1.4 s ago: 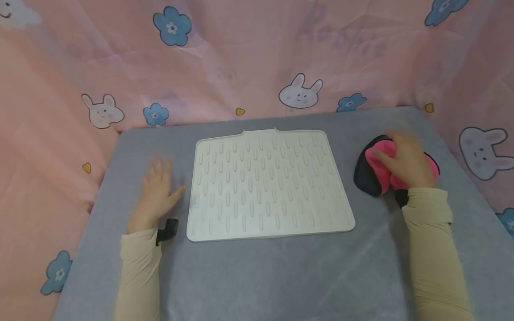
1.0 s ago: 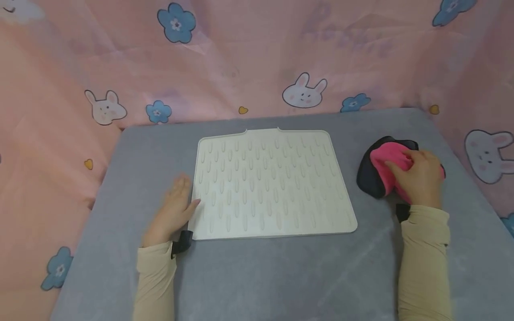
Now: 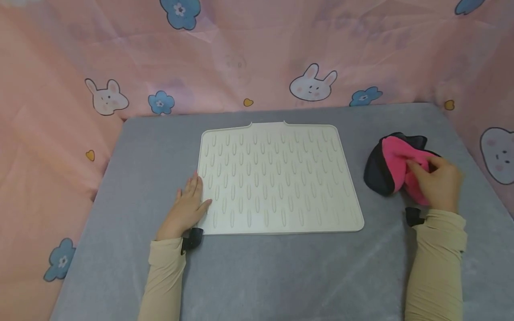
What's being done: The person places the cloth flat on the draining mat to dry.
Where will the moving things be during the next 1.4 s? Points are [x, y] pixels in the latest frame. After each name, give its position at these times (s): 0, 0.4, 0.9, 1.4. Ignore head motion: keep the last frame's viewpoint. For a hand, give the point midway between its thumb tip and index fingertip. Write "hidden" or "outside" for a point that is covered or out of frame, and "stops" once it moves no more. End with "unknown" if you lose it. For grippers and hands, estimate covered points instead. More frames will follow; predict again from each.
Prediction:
pink cloth with black trim: [402, 167] [404, 159] [383, 138] [335, 129]
right hand: [419, 164] [426, 150] [403, 123] [355, 111]

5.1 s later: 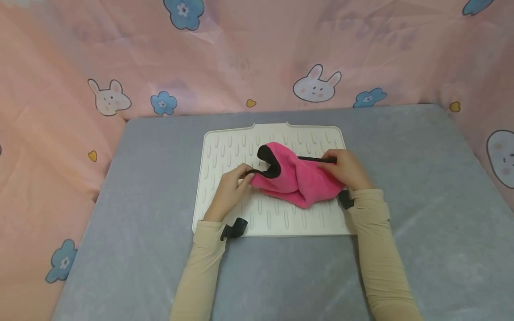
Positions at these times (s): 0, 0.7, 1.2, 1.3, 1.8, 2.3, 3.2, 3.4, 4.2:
pink cloth with black trim: [296, 177] [281, 184] [271, 185] [271, 185] [265, 178] [272, 173] [277, 163] stops
left hand: [262, 174] [226, 173] [223, 186] [222, 183] [201, 171] [219, 150] [226, 146] [228, 162] [235, 188]
right hand: [326, 164] [333, 169] [316, 168] [319, 166] [324, 167] [328, 166] [334, 155] [335, 160] [343, 194]

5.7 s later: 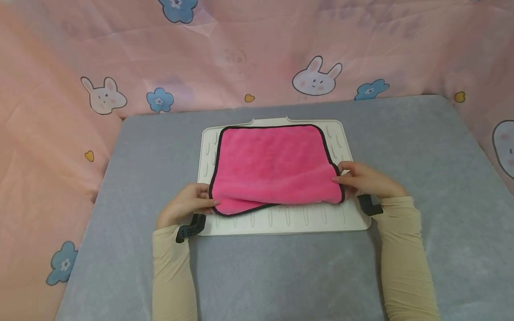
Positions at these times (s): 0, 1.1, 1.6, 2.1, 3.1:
left hand: [225, 204] [228, 173] [224, 156] [226, 173] [224, 211]
right hand: [343, 180] [333, 156] [329, 129] [330, 155] [350, 208]

